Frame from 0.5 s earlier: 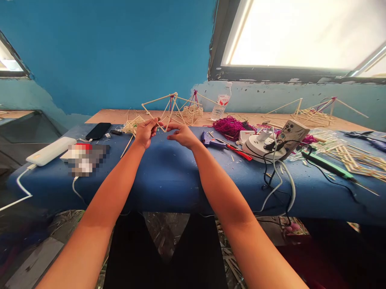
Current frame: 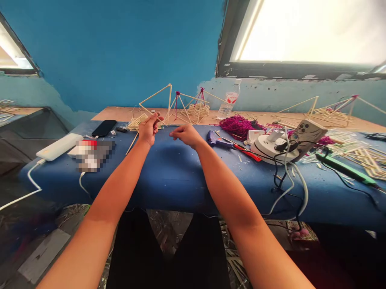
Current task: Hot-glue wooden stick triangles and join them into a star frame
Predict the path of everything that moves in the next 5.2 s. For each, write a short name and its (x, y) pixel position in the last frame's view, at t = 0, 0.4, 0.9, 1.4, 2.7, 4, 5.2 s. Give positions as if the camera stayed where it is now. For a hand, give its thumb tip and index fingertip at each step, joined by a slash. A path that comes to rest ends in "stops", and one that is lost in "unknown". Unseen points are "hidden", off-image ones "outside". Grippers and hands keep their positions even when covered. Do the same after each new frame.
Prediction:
wooden stick triangle frame: (159, 105) (154, 105) (163, 103) (156, 101) (184, 117) (182, 115) (164, 104)
left hand: (159, 110)/(160, 115) (155, 109)/(156, 114) (162, 109)/(164, 114) (156, 108)/(160, 112) (181, 124)/(180, 128) (177, 121)/(175, 127) (163, 109)/(163, 115)
right hand: (168, 133)/(171, 137) (175, 125)/(179, 128) (163, 133)/(167, 138) (190, 112)/(192, 117) (199, 112)/(201, 112) (204, 111)/(200, 112) (170, 135)/(170, 127)

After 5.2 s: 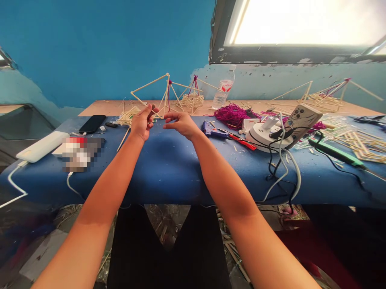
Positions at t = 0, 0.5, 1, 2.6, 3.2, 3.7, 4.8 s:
wooden stick triangle frame: (154, 95) (153, 94) (137, 92) (154, 98) (157, 99) (165, 99) (180, 111)
left hand: (153, 100)/(155, 107) (151, 98)/(153, 106) (137, 98)/(140, 102) (152, 102)/(154, 107) (154, 102)/(157, 108) (160, 103)/(161, 109) unknown
right hand: (163, 128)/(163, 119) (158, 123)/(160, 126) (177, 111)/(181, 118) (155, 126)/(157, 120) (157, 122)/(160, 125) (176, 110)/(174, 119) (174, 103)/(175, 107)

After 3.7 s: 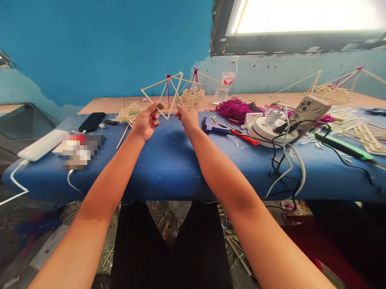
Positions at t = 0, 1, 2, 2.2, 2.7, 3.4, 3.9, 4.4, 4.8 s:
wooden stick triangle frame: (163, 94) (179, 106) (150, 88) (149, 88) (152, 92) (145, 96) (162, 96) (164, 96) (165, 98)
right hand: (175, 105)/(174, 115) (173, 98)/(174, 102) (167, 106)/(167, 99) (167, 103)/(169, 102) (161, 108)/(162, 103) (193, 90)/(194, 92) (181, 88)/(179, 101) (174, 93)/(173, 99) (177, 93)/(177, 98)

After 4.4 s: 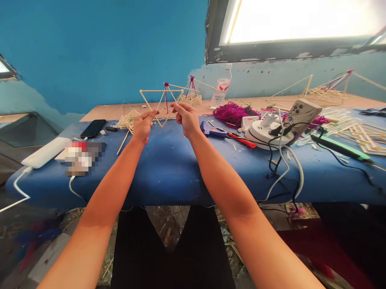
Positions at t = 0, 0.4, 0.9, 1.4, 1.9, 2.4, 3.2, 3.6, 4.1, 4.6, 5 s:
wooden stick triangle frame: (162, 103) (163, 105) (162, 107) (157, 109) (158, 108) (146, 111) (145, 112) (145, 111) (147, 109) (149, 110) (141, 109)
right hand: (171, 100)/(171, 106) (174, 100)/(174, 105) (172, 101)/(172, 107) (162, 111)/(161, 111) (159, 120)/(156, 115) (153, 122)/(157, 116) (153, 119)/(158, 118) (152, 120)/(157, 118) (156, 123)/(160, 120) (157, 122)/(159, 119) (153, 123)/(158, 119)

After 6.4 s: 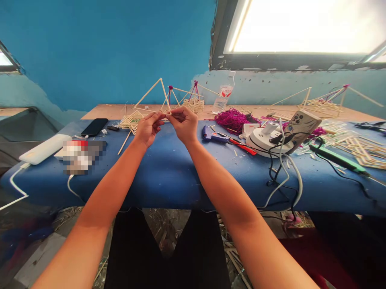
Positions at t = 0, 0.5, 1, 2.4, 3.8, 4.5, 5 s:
right hand: (164, 114)/(171, 114) (166, 112)/(170, 115) (167, 112)/(169, 114) (165, 116)/(170, 113) (163, 117)/(163, 113) (163, 120)/(161, 119) (164, 120)/(161, 122)

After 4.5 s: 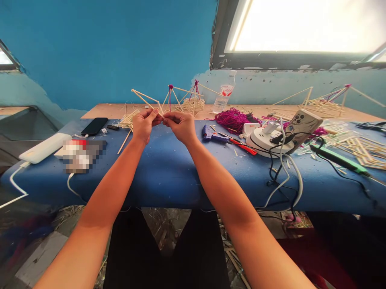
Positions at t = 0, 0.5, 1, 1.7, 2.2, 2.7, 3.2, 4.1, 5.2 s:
wooden stick triangle frame: (151, 103) (153, 101) (154, 93) (160, 93) (171, 98) (175, 94) (172, 95) (164, 101) (162, 104)
left hand: (160, 106)/(158, 113) (161, 108)/(159, 112) (160, 106)/(159, 110) (162, 108)/(160, 113) (167, 114)/(165, 113) (164, 116)/(161, 115) (159, 114)/(155, 115) (146, 105)/(144, 109) (142, 101)/(141, 109)
right hand: (162, 120)/(161, 118) (164, 120)/(161, 121) (161, 119)/(166, 112) (165, 114)/(170, 108) (180, 103)/(184, 103) (185, 100)/(187, 101) (194, 96)/(193, 99) (181, 104)/(183, 105) (178, 106)/(178, 102)

